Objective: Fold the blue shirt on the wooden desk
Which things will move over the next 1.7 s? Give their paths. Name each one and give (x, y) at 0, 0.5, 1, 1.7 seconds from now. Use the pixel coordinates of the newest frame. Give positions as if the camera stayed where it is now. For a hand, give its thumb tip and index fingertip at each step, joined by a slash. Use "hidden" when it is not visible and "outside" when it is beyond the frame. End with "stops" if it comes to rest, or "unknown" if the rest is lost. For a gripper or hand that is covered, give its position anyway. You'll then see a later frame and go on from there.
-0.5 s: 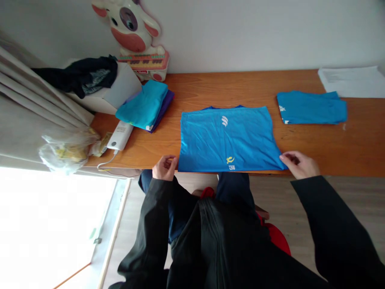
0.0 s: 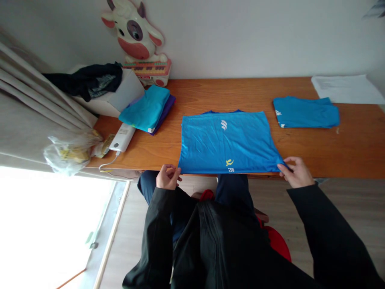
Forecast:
blue shirt with white logo: (228, 144) (228, 145) (226, 148) (224, 136)
left hand: (182, 167)/(175, 169) (182, 174)/(178, 168) (170, 164)/(169, 165) (183, 126)/(180, 124)

